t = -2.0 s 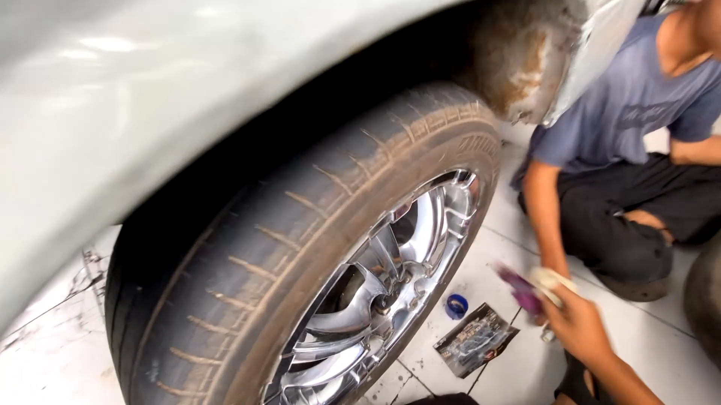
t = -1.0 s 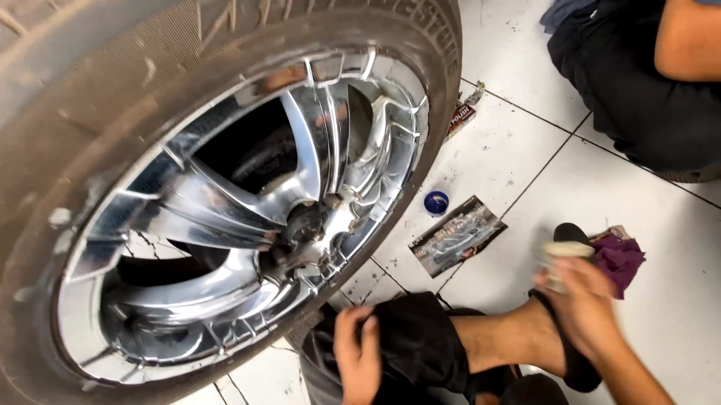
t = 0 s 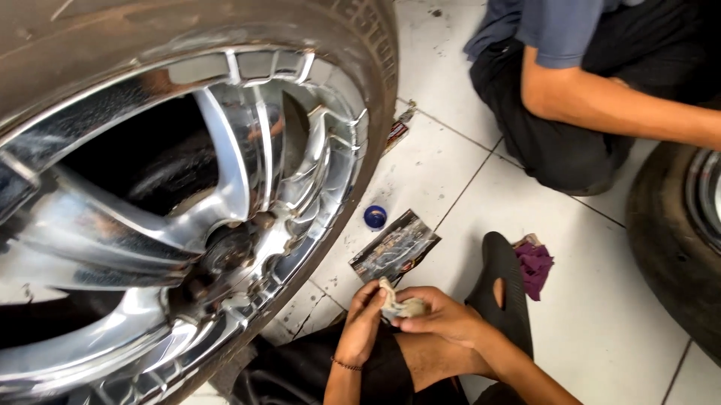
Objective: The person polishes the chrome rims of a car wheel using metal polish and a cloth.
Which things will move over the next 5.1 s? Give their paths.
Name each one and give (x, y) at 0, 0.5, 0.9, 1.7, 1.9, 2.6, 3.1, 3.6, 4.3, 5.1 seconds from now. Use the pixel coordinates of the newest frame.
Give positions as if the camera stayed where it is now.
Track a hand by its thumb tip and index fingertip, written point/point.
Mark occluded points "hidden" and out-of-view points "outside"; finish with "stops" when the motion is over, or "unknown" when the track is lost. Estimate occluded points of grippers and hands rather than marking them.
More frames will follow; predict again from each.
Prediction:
cream polishing cloth: (400, 304) (388, 308) (393, 297) (426, 291) (427, 288) (440, 283) (438, 277) (429, 291) (440, 288) (443, 287)
left hand: (383, 293)/(388, 283) (373, 281)/(378, 279) (379, 277)/(379, 276) (408, 257)/(409, 256) (406, 252)/(407, 251) (426, 264)/(427, 262) (413, 268)/(416, 258) (405, 266)/(407, 253) (434, 282)/(427, 268) (431, 296)/(438, 268)
right hand: (405, 320)/(394, 298) (398, 326)/(393, 318) (402, 313)/(401, 305) (434, 292)/(422, 290) (437, 292)/(426, 284) (441, 286)/(429, 280) (448, 281)/(435, 276) (443, 297)/(430, 295) (447, 294)/(438, 293) (444, 288)/(432, 285)

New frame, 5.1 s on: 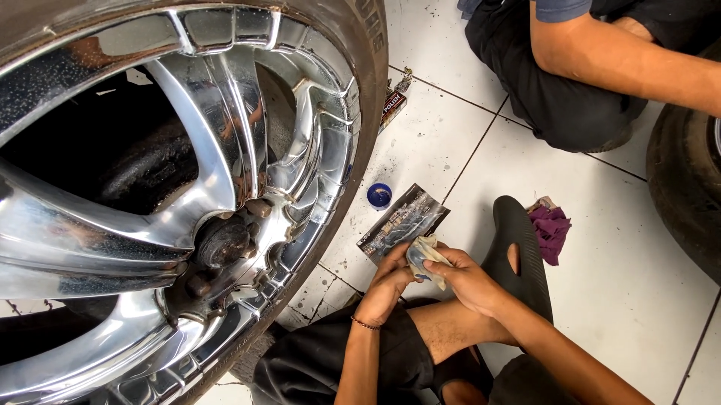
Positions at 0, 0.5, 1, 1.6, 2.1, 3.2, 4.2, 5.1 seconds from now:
cream polishing cloth: (426, 260) (421, 270) (423, 261) (424, 262) (422, 260) (400, 266) (412, 273) (407, 291)
left hand: (412, 270)/(419, 242) (409, 257)/(421, 253) (410, 279)/(415, 243) (423, 276)/(422, 246) (414, 265)/(416, 250) (388, 257)/(403, 258) (413, 294)/(408, 264) (399, 279)/(401, 280)
right hand: (427, 261)/(416, 259) (419, 270)/(411, 270) (424, 262)/(413, 257) (429, 259)/(419, 255) (436, 249)/(418, 253) (415, 278)/(402, 282) (422, 299)/(404, 286) (405, 315)/(419, 307)

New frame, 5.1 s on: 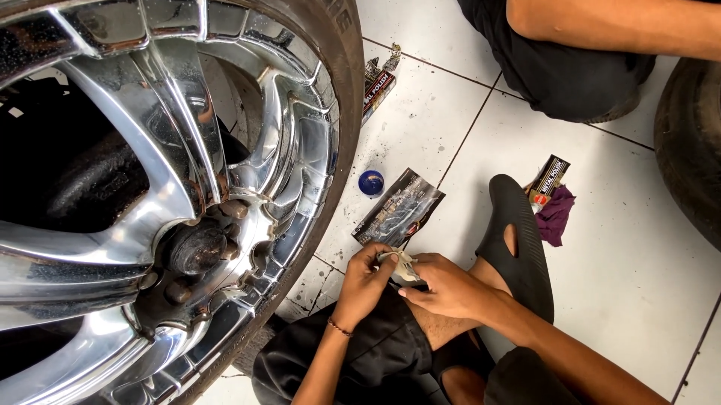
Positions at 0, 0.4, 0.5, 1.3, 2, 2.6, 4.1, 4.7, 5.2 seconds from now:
cream polishing cloth: (403, 269) (406, 267) (411, 265) (431, 257) (437, 246) (583, 233) (410, 191) stops
metal polish tube: (546, 183) (546, 183) (546, 183) (546, 183) (546, 183) (575, 167) (445, 187) (440, 197) (443, 192)
left hand: (394, 257)/(397, 258) (402, 261)/(397, 242) (407, 262)/(409, 243) (414, 262)/(440, 225) (427, 238)/(422, 227) (549, 201)/(548, 194) (413, 221)/(402, 209) (403, 221)/(399, 225) (396, 222)/(395, 220)
right hand: (401, 293)/(415, 284) (400, 299)/(416, 293) (405, 288)/(417, 288) (423, 267)/(415, 275) (428, 249)/(414, 258) (576, 242)/(553, 234) (433, 178)/(418, 194) (421, 189)/(412, 207) (419, 188)/(411, 205)

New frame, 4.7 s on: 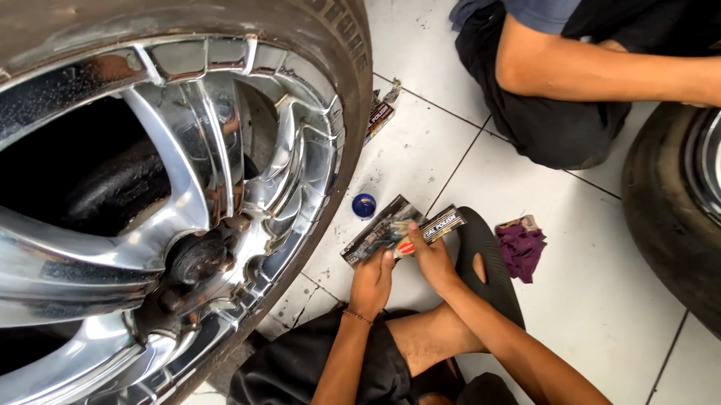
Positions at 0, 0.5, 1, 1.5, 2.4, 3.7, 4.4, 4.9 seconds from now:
cream polishing cloth: (401, 231) (404, 226) (396, 227) (398, 229) (402, 228) (415, 208) (406, 217) (406, 217)
small white tube cap: (393, 256) (395, 250) (386, 254) (388, 254) (394, 258) (378, 250) stops
left hand: (394, 252)/(390, 255) (387, 252)/(386, 250) (383, 248)/(387, 253) (374, 248)/(386, 259) (385, 244)/(394, 272) (380, 250)/(376, 252) (385, 255)/(380, 244) (383, 254)/(381, 243)
right hand: (413, 222)/(403, 238) (412, 220)/(403, 236) (409, 219)/(398, 233) (406, 223)/(400, 235) (409, 227)/(405, 241) (411, 216)/(409, 212) (399, 228)/(401, 222) (399, 227)/(402, 226)

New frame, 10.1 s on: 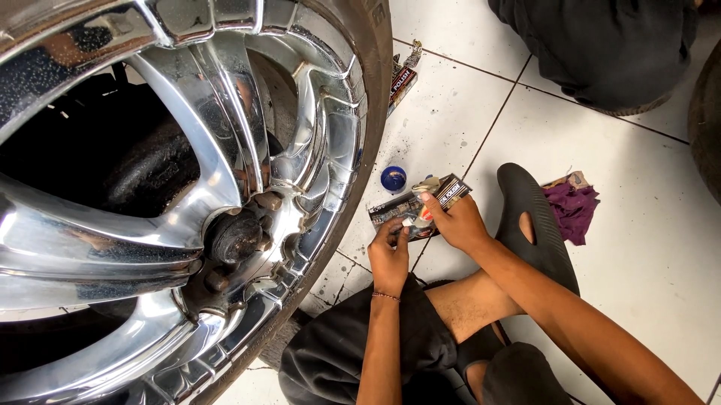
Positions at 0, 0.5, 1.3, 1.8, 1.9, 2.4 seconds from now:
metal polish tube: (444, 199) (452, 188) (465, 186) (471, 175) (469, 178) (459, 180)
small white tube cap: (407, 223) (407, 223) (405, 223) (392, 211) (390, 212) (412, 214)
left hand: (408, 229)/(403, 219) (408, 229)/(402, 221) (407, 226)/(400, 218) (398, 219)/(392, 213) (393, 217)/(388, 212) (412, 221)/(409, 213)
right hand: (423, 196)/(424, 198) (430, 186)/(428, 197) (450, 172)/(432, 184) (449, 168)/(441, 186) (449, 171)/(442, 187) (441, 171)/(430, 190)

